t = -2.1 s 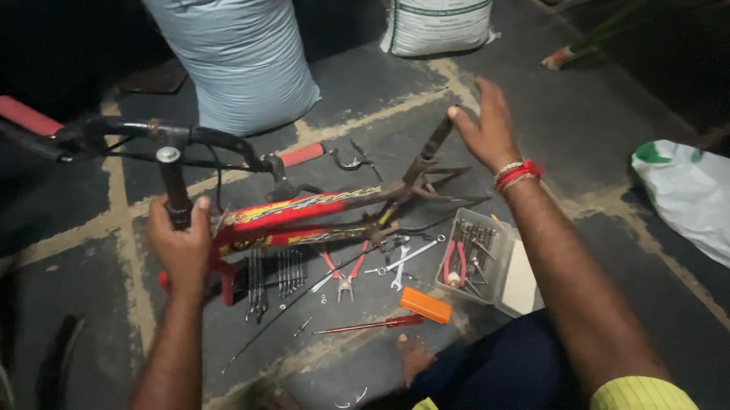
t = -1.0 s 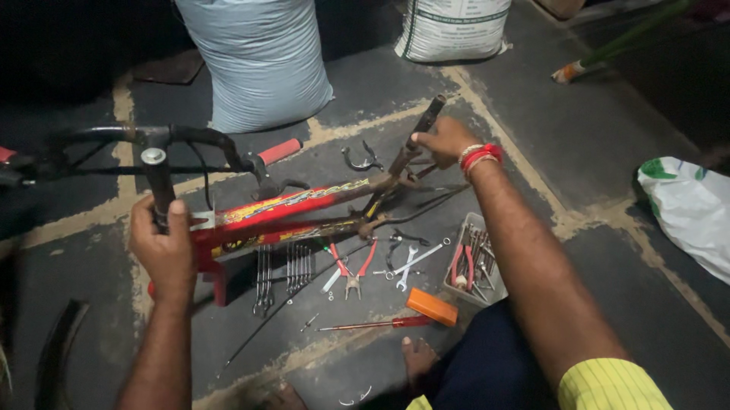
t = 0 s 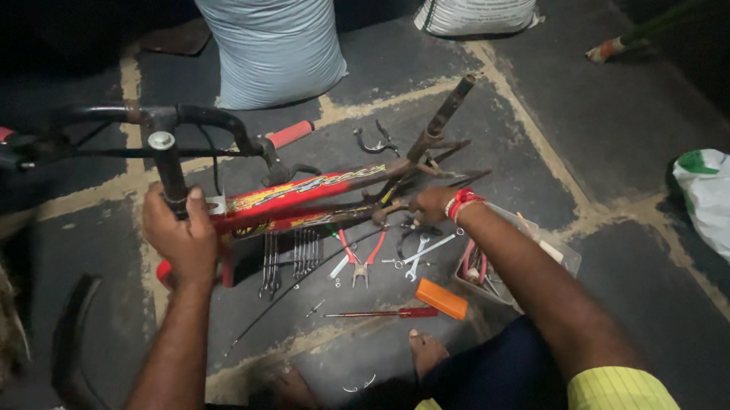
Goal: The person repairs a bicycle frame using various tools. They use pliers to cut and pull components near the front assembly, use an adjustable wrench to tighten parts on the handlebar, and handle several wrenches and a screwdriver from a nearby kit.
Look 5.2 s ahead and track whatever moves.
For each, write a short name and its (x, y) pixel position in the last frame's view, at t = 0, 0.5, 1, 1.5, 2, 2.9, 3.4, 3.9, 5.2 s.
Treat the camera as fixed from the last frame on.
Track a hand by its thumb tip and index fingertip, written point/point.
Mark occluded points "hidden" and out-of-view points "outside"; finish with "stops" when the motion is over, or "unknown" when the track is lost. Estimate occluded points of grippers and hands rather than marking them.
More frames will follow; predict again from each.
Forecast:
red bicycle frame with black handlebar: (299, 194) (303, 192) (297, 193) (324, 191) (322, 189) (321, 187) (320, 187) (323, 188) (318, 191)
left hand: (196, 192)/(178, 192) (201, 196)/(169, 183) (202, 209)/(185, 181) (214, 199)/(199, 178) (207, 202)/(193, 179) (216, 207)/(194, 181) (207, 207)/(181, 177) (209, 207)/(182, 168) (191, 196)/(200, 174)
right hand: (419, 222)/(411, 210) (386, 240)/(378, 229) (312, 223)/(302, 210) (227, 198)/(221, 178) (224, 207)/(227, 188) (225, 203)/(237, 190) (225, 201)/(240, 191) (226, 199)/(233, 188) (221, 197)/(221, 189)

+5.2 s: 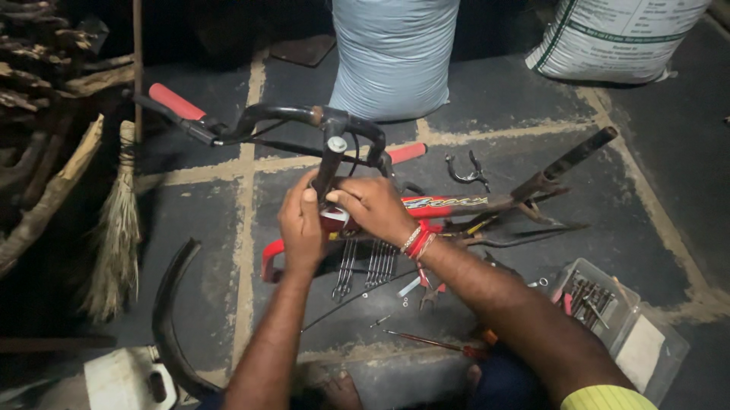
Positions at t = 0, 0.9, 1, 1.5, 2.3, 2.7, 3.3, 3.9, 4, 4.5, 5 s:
red bicycle frame with black handlebar: (417, 205) (423, 206) (422, 205) (424, 206) (380, 210) (432, 210) (428, 209) (385, 212) (381, 213) (390, 210) (394, 213)
left hand: (309, 189)/(316, 172) (318, 173)/(336, 166) (321, 173)/(334, 162) (299, 173)/(321, 167) (323, 217)/(321, 188) (323, 217)/(325, 192) (330, 213)/(330, 188) (335, 226)/(332, 189) (334, 225)/(330, 186) (332, 225)/(327, 190) (328, 208)/(324, 183)
right hand: (332, 195)/(331, 188) (339, 193)/(337, 188) (341, 195)/(335, 172) (347, 184)/(337, 170) (358, 225)/(363, 181) (356, 191)/(358, 181) (344, 191)/(358, 136) (339, 179)/(337, 128) (337, 177)/(334, 125) (351, 180)/(355, 108) (376, 181)/(366, 158)

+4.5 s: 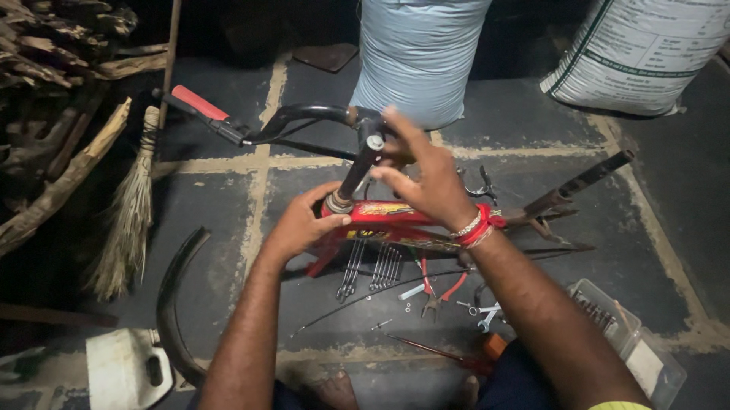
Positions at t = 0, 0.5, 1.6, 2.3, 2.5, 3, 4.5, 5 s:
red bicycle frame with black handlebar: (405, 212) (410, 215) (406, 207) (414, 203) (418, 202) (418, 201) (417, 204) (409, 211)
small pink-handled pliers: hidden hidden (565, 317) (565, 317) (565, 317) (554, 337) (467, 263) (495, 298)
left hand: (347, 222)/(344, 188) (346, 205)/(344, 181) (328, 189)/(326, 184) (323, 186)/(326, 177) (316, 185)/(330, 175) (316, 182)/(333, 176) (328, 186)/(341, 172) (324, 197)/(334, 181)
right hand: (373, 178)/(386, 109) (397, 181)/(390, 158) (481, 239)/(475, 226) (472, 310)/(461, 301) (479, 312)/(475, 305) (551, 312)/(555, 317) (453, 270)/(446, 274) (500, 305)/(508, 297)

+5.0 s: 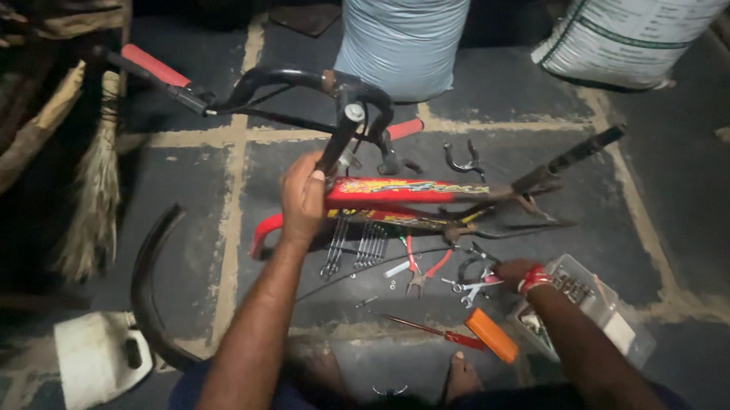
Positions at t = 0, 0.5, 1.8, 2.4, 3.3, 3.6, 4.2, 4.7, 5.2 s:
red bicycle frame with black handlebar: (408, 190) (415, 191) (415, 191) (421, 194) stops
large red-handled pliers: (419, 276) (417, 272) (392, 281) (387, 256) (356, 247) (354, 243) (345, 226) (342, 221) (339, 232)
left hand: (317, 174)/(328, 157) (315, 175)/(330, 161) (314, 176)/(330, 159) (365, 221)/(352, 197) (356, 223)/(365, 234) (357, 222)/(363, 238) (337, 213)/(344, 227) (320, 194)/(328, 221) (315, 193)/(324, 176)
right hand: (489, 281)/(496, 274) (425, 282)/(416, 272) (385, 264)/(382, 241) (396, 237)/(367, 222) (383, 299)/(353, 280) (402, 299)/(349, 249) (390, 235)/(336, 247) (376, 231)/(352, 263) (363, 259)/(364, 279)

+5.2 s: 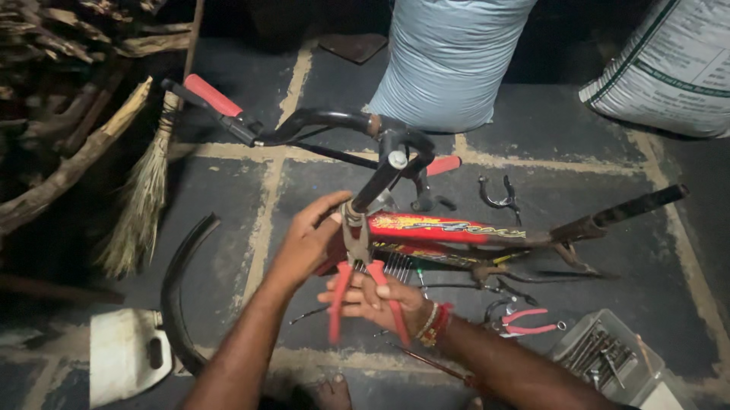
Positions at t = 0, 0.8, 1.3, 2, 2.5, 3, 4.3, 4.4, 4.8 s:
red bicycle frame with black handlebar: (445, 229) (443, 231) (436, 238) (409, 234) (395, 254) (396, 231) (395, 230) (397, 227) (395, 238)
large red-handled pliers: (359, 262) (405, 249) (412, 246) (423, 240) (422, 241) (425, 213) (422, 213) (421, 214) (427, 224)
left hand: (338, 216)/(348, 199) (349, 228)/(360, 194) (352, 235)/(361, 202) (250, 159)/(215, 134) (273, 202)/(240, 184) (279, 203)/(248, 205) (171, 177)/(145, 186) (199, 173)/(203, 173) (166, 138)/(104, 81)
right hand: (381, 289)/(380, 309) (416, 300)/(406, 252) (418, 290)/(414, 246) (420, 283)/(418, 245) (414, 269)/(420, 230) (410, 236)/(420, 213) (407, 242)/(417, 214) (410, 245)/(417, 216) (418, 252)/(425, 221)

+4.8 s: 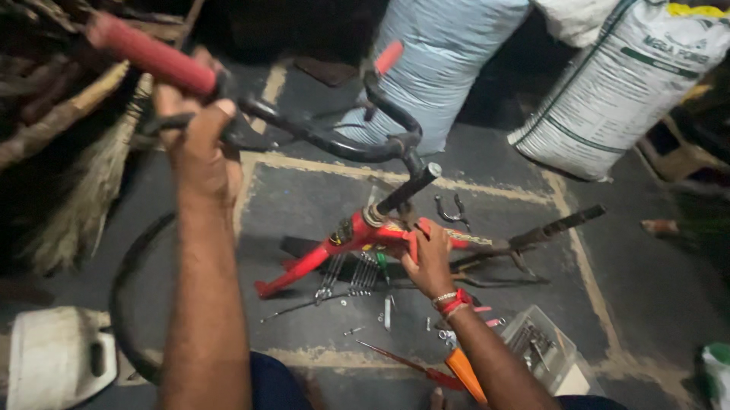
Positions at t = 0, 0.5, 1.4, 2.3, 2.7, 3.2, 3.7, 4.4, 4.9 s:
red bicycle frame with black handlebar: (401, 235) (402, 237) (437, 239) (438, 240) (435, 239) (447, 241) (447, 241) (426, 243) (429, 238)
large red-handled pliers: (413, 230) (412, 228) (459, 199) (462, 202) (447, 218) (479, 215) (465, 212) (492, 197) (481, 215)
left hand: (229, 120)/(177, 60) (290, 141)/(278, 134) (431, 200)/(415, 188) (437, 206)/(418, 185) (438, 204)/(421, 184) (465, 242)/(442, 209) (453, 268)/(461, 216) (429, 201)/(412, 197) (434, 206)/(410, 209)
right hand: (404, 255)/(412, 227) (404, 256)/(411, 229) (471, 244)/(463, 204) (480, 250)/(470, 191) (472, 246)/(462, 224) (474, 246)/(468, 232) (460, 235)/(450, 219) (488, 252)/(485, 216) (465, 257)/(459, 204)

